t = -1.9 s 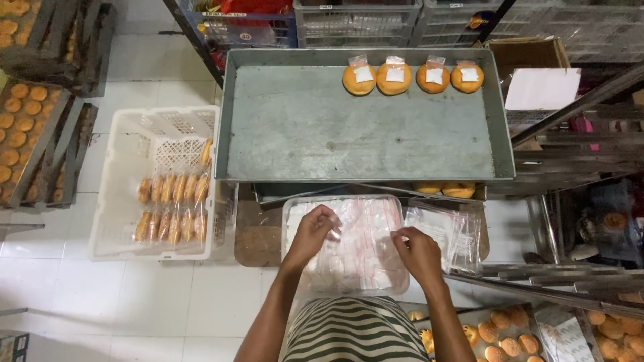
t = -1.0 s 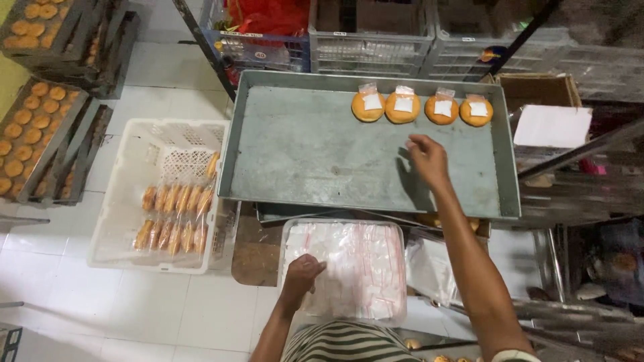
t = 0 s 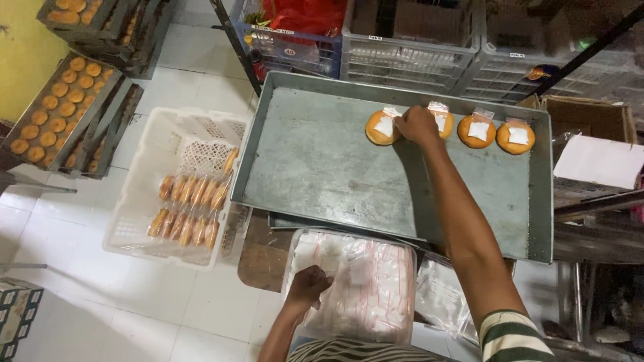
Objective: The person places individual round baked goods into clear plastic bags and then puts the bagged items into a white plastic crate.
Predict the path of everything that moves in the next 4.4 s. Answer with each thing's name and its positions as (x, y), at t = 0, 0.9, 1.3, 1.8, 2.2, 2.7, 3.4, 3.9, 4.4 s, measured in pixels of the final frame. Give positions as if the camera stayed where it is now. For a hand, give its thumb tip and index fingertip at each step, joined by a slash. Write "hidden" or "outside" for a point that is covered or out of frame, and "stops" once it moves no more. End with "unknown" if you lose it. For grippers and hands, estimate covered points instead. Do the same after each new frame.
round golden bun with white sachet: (382, 128) (384, 131) (390, 138) (384, 198) (351, 276) (342, 298) (351, 297) (355, 306) (353, 303)
clear plastic bag: (345, 280) (339, 284) (336, 282) (336, 276) (331, 272) (342, 268) (352, 277) (357, 281) (357, 284)
left hand: (331, 279)/(322, 285) (323, 281)/(327, 284) (318, 274)/(319, 279) (326, 281)/(318, 266) (326, 274)/(317, 253) (323, 273)/(326, 263) (340, 285)/(342, 272) (347, 293)/(352, 275) (354, 306)/(362, 290)
right hand: (395, 120)/(403, 127) (387, 129)/(398, 124) (388, 134)/(398, 128) (387, 199)/(383, 187) (356, 275)/(354, 258) (355, 292)/(345, 283) (359, 290)/(348, 279) (356, 299)/(348, 289) (361, 294)/(353, 295)

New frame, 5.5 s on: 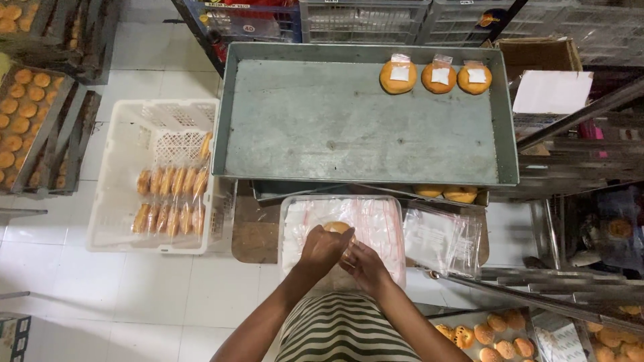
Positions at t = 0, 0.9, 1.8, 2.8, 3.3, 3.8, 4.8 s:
round golden bun with white sachet: (337, 239) (334, 231) (338, 224) (338, 236) (340, 238) (343, 250) (344, 234)
clear plastic bag: (337, 227) (334, 228) (338, 230) (340, 239) (341, 241) (343, 252) (344, 226)
left hand: (343, 244)/(350, 228) (353, 247)/(359, 230) (315, 215)/(305, 194) (332, 238)/(338, 222) (333, 235)/(340, 222) (330, 238)/(350, 239) (312, 219)/(336, 203)
right hand: (352, 242)/(346, 246) (347, 243)/(336, 241) (356, 224)/(354, 219) (355, 229)/(364, 232) (359, 228)/(360, 234) (375, 239)/(361, 215) (378, 207)/(370, 209)

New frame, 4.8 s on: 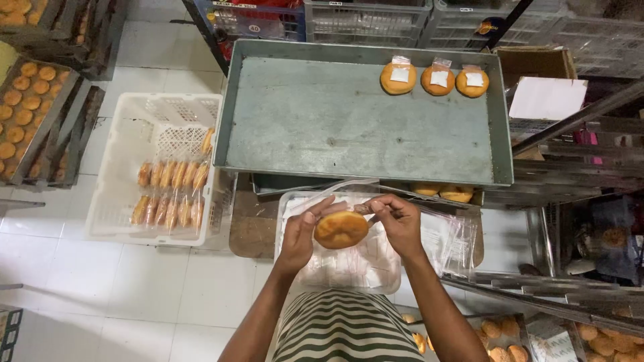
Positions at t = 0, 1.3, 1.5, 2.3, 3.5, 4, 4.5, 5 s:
round golden bun with white sachet: (341, 229) (335, 241) (336, 244) (323, 233) (327, 228) (321, 232) (316, 240) (312, 242)
clear plastic bag: (342, 221) (335, 232) (336, 235) (324, 224) (327, 225) (321, 230) (318, 235) (314, 237)
left hand: (311, 212)/(334, 198) (320, 220)/(335, 203) (314, 219)/(335, 203) (288, 203)/(311, 187) (276, 234)/(281, 235) (329, 254)/(334, 216) (319, 244)/(324, 223) (316, 245)/(320, 228)
right hand: (375, 203)/(368, 205) (338, 199)/(339, 194) (356, 180)/(352, 181) (342, 210)/(332, 194) (378, 212)/(373, 223) (352, 228)/(345, 240) (348, 211)/(338, 209) (336, 225)/(339, 223)

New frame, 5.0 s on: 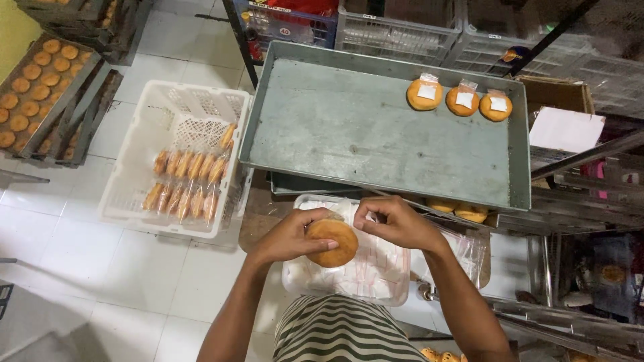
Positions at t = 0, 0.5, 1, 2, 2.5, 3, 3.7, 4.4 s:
round golden bun with white sachet: (331, 243) (330, 244) (335, 240) (197, 125) (204, 114) (215, 131) (216, 131) (220, 134)
clear plastic bag: (333, 238) (331, 239) (335, 234) (197, 123) (204, 112) (216, 130) (217, 129) (220, 132)
left hand: (336, 247)/(339, 230) (330, 255)/(338, 219) (323, 260)/(330, 204) (199, 143)/(197, 121) (215, 119)/(214, 110) (231, 148)/(227, 133) (236, 151)/(225, 150) (237, 153)/(231, 157)
right hand: (357, 228)/(359, 226) (348, 224)/(352, 223) (350, 211)/(356, 216) (369, 243)/(361, 253) (363, 264)/(354, 276) (369, 280)/(363, 291) stops

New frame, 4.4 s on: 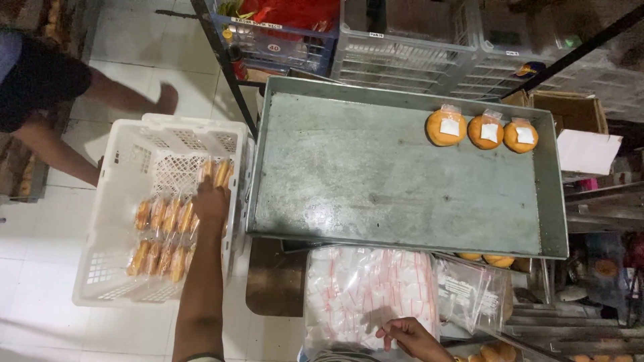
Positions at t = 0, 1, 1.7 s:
left hand: (227, 190)/(221, 193) (290, 272)/(292, 269) (343, 273)/(340, 274)
right hand: (388, 328)/(380, 337) (410, 318)/(398, 315) (436, 352)/(438, 337)

